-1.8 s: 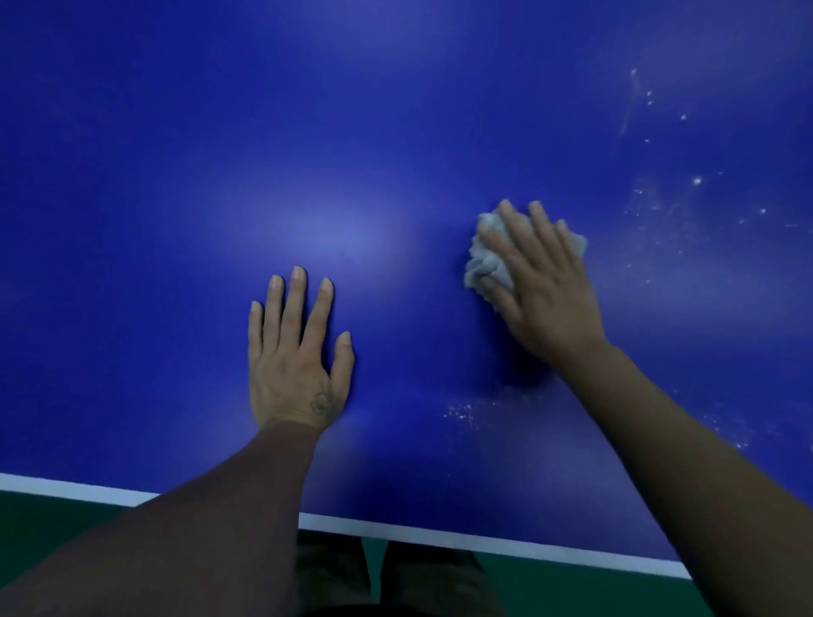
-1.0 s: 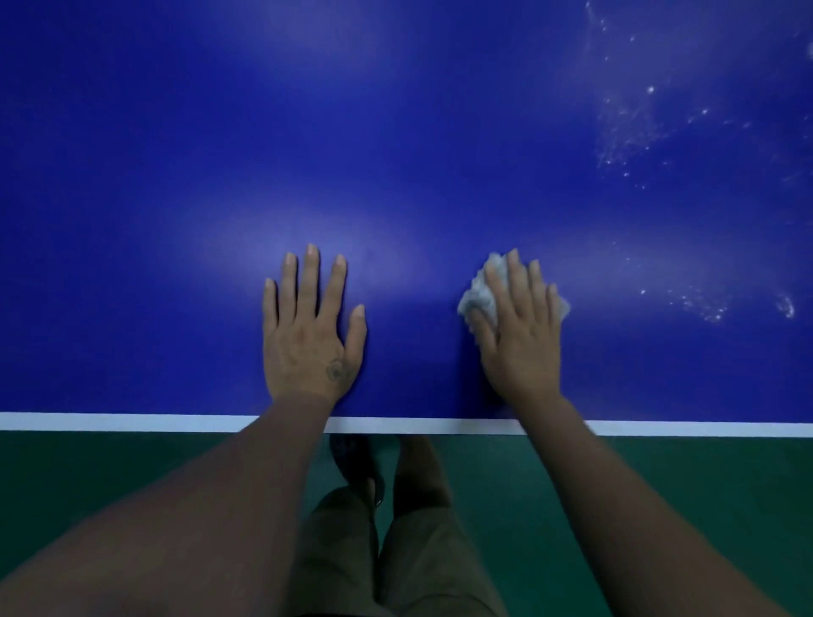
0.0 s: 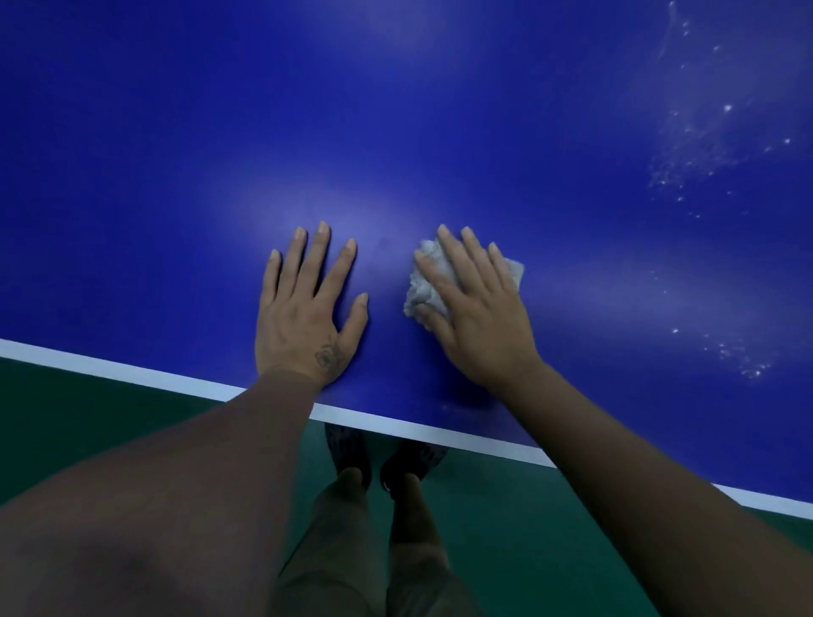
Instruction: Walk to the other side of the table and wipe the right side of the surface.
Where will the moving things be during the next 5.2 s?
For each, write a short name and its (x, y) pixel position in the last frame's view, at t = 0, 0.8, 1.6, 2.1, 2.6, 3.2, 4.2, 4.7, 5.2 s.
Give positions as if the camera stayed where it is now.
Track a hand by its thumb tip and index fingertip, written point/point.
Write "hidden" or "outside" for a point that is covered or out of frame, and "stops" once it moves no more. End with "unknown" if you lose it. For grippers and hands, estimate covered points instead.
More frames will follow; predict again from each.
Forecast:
light blue cloth: (460, 282) (476, 408) (453, 331) (439, 346) (472, 349) (558, 127) (671, 53) (657, 15) (713, 118)
left hand: (357, 292)/(340, 237) (359, 294)/(341, 239) (360, 296)/(340, 238) (360, 296)/(341, 238) (361, 297)/(342, 242) (505, 114)/(471, 81) (527, 95)/(489, 49) (562, 105)/(534, 58) (565, 103)/(536, 56)
right hand: (425, 298)/(429, 248) (439, 421)/(449, 371) (423, 330)/(444, 283) (405, 349)/(426, 304) (434, 358)/(470, 309) (531, 143)/(540, 92) (638, 66)/(647, 18) (632, 32)/outside (677, 138)/(696, 85)

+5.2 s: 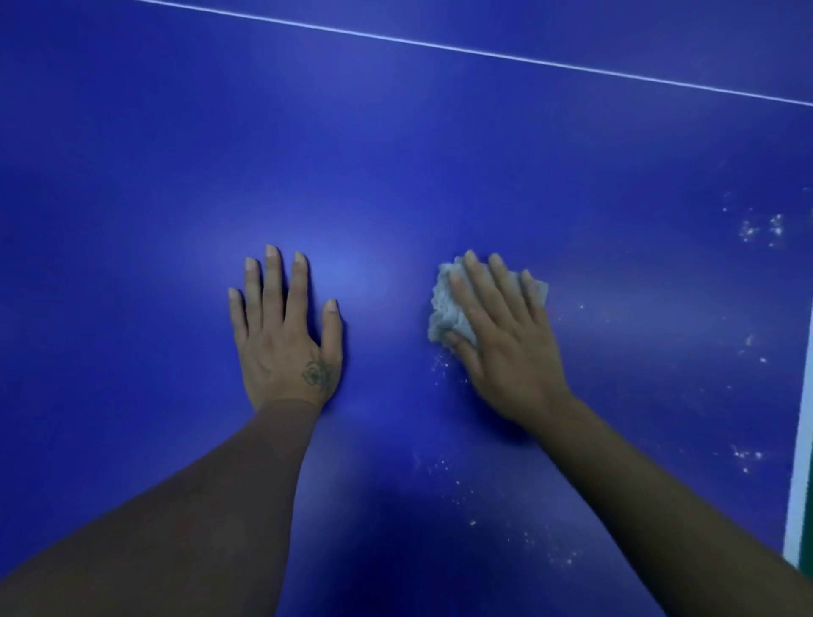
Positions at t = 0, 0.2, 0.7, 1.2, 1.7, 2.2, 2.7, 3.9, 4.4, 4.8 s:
light blue cloth: (484, 302) (513, 244) (505, 160) (546, 267) (523, 338) (421, 349) (400, 364) (484, 360) (401, 414) (400, 417)
left hand: (323, 300)/(287, 255) (323, 300)/(286, 255) (322, 302)/(286, 258) (323, 303)/(286, 258) (322, 302)/(287, 257) (324, 303)/(287, 257) (325, 416)/(296, 372) stops
right hand: (452, 322)/(463, 267) (482, 256)/(498, 205) (478, 180)/(482, 128) (515, 279)/(537, 229) (491, 347)/(522, 302) (393, 365)/(400, 314) (370, 385)/(368, 329) (452, 365)/(463, 313) (381, 442)/(352, 397) (376, 443)/(352, 395)

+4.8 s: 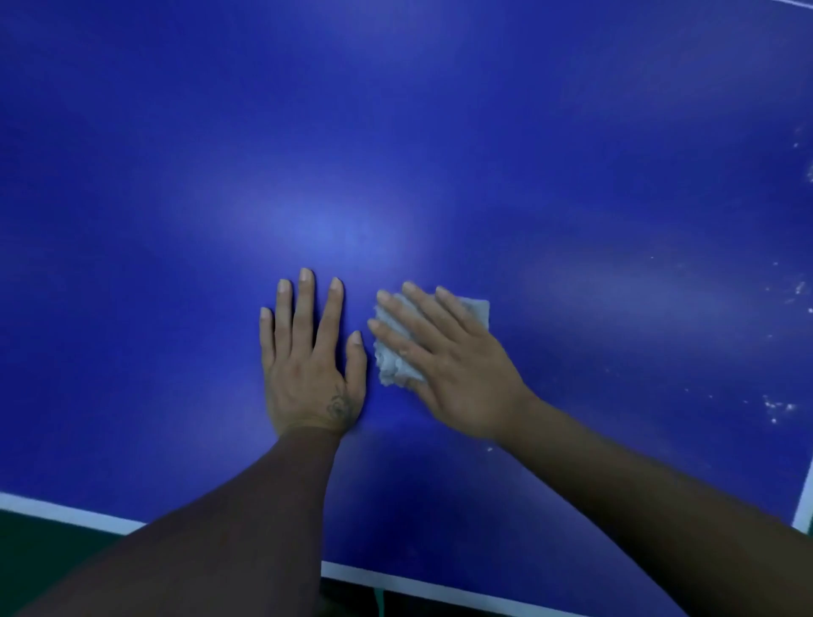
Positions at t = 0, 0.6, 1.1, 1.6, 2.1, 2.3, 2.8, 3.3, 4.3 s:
light blue cloth: (427, 336) (487, 385) (488, 439) (403, 397) (389, 413) (466, 338) (483, 466) (470, 486) (351, 567)
left hand: (347, 329)/(324, 281) (348, 331)/(325, 280) (314, 406)/(298, 356) (311, 401)/(299, 352) (313, 402)/(299, 352) (313, 401)/(301, 352) (309, 411)/(298, 360) (298, 434)/(286, 382) (294, 430)/(286, 382)
right hand: (400, 361)/(380, 310) (453, 396)/(452, 345) (453, 435)/(469, 385) (372, 415)/(364, 364) (366, 438)/(343, 388) (442, 351)/(435, 299) (454, 456)/(472, 411) (440, 468)/(477, 424) (339, 591)/(307, 548)

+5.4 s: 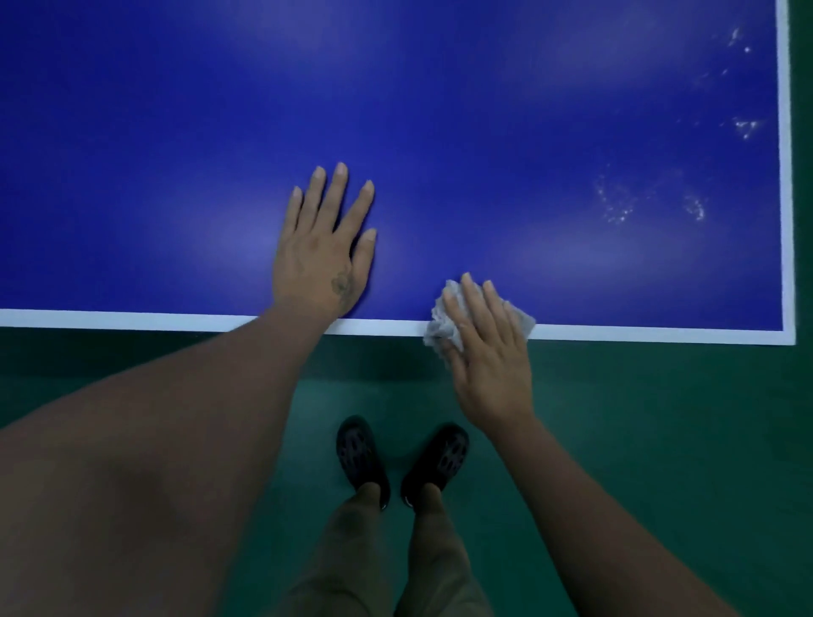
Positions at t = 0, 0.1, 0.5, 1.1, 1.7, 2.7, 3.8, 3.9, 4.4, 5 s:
light blue cloth: (476, 323) (488, 294) (415, 304) (514, 272) (542, 2) outside outside outside outside (694, 43)
left hand: (368, 225)/(360, 179) (360, 236)/(355, 188) (357, 230)/(353, 186) (407, 228)/(395, 185) (509, 24)/outside outside outside outside outside (542, 97)/(527, 49)
right hand: (446, 331)/(454, 286) (457, 295)/(473, 253) (402, 323)/(388, 272) (488, 288)/(484, 241) (521, 17)/outside outside outside outside outside (666, 55)/(675, 13)

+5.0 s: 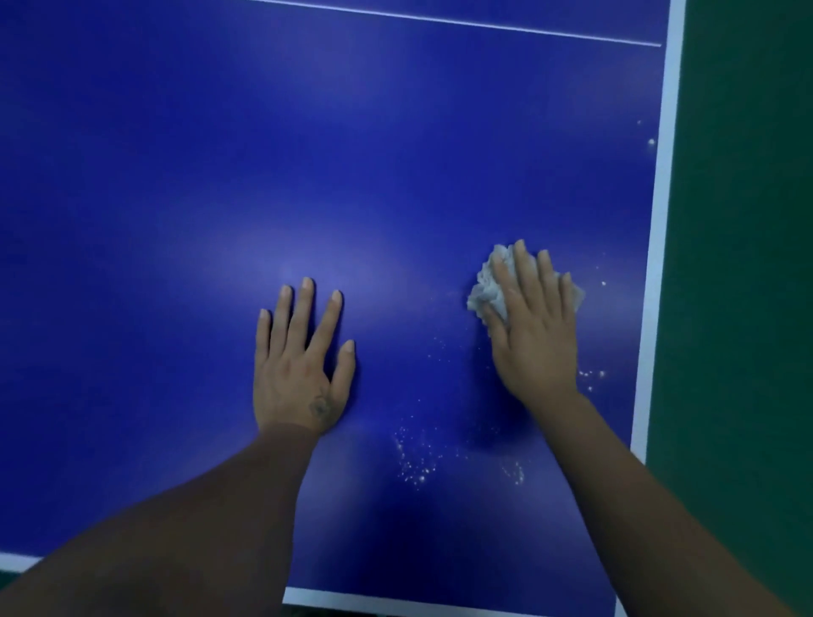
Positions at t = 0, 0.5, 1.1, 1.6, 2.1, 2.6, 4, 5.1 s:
light blue cloth: (522, 290) (450, 280) (439, 275) (490, 319) (478, 273) (421, 338) (448, 221) (501, 317)
left hand: (342, 340)/(326, 291) (342, 340)/(328, 292) (341, 340)/(327, 291) (341, 338)/(327, 290) (340, 337)/(327, 290) (335, 337)/(327, 291) (329, 422)/(316, 374) (326, 421)/(314, 376)
right hand: (491, 299)/(505, 252) (424, 301)/(421, 250) (412, 293)/(404, 245) (464, 336)/(461, 286) (447, 284)/(459, 235) (392, 358)/(392, 304) (410, 226)/(423, 185) (469, 321)/(477, 273)

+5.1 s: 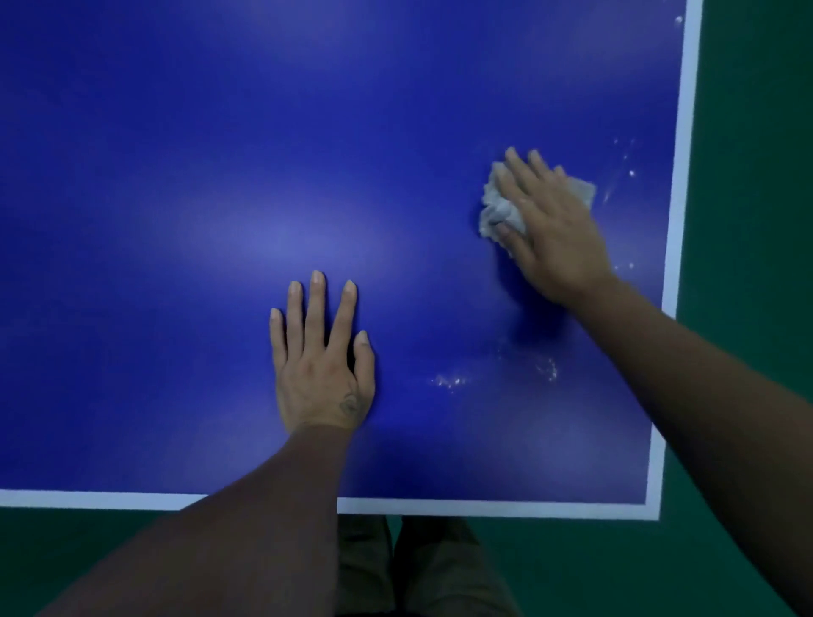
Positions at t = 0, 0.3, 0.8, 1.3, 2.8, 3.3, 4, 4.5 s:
light blue cloth: (531, 209) (494, 368) (502, 434) (427, 412) (414, 303) (432, 405) (440, 485) (546, 495)
left hand: (353, 331)/(337, 284) (359, 335)/(338, 285) (330, 394)/(312, 344) (327, 393)/(310, 344) (328, 395)/(313, 344) (326, 394)/(312, 344) (329, 399)/(314, 348) (448, 376)/(428, 325)
right hand: (498, 216)/(505, 164) (462, 384)/(462, 333) (471, 425)/(499, 380) (401, 431)/(387, 384) (371, 313)/(381, 264) (397, 406)/(410, 360) (406, 490)/(418, 446) (511, 491)/(533, 452)

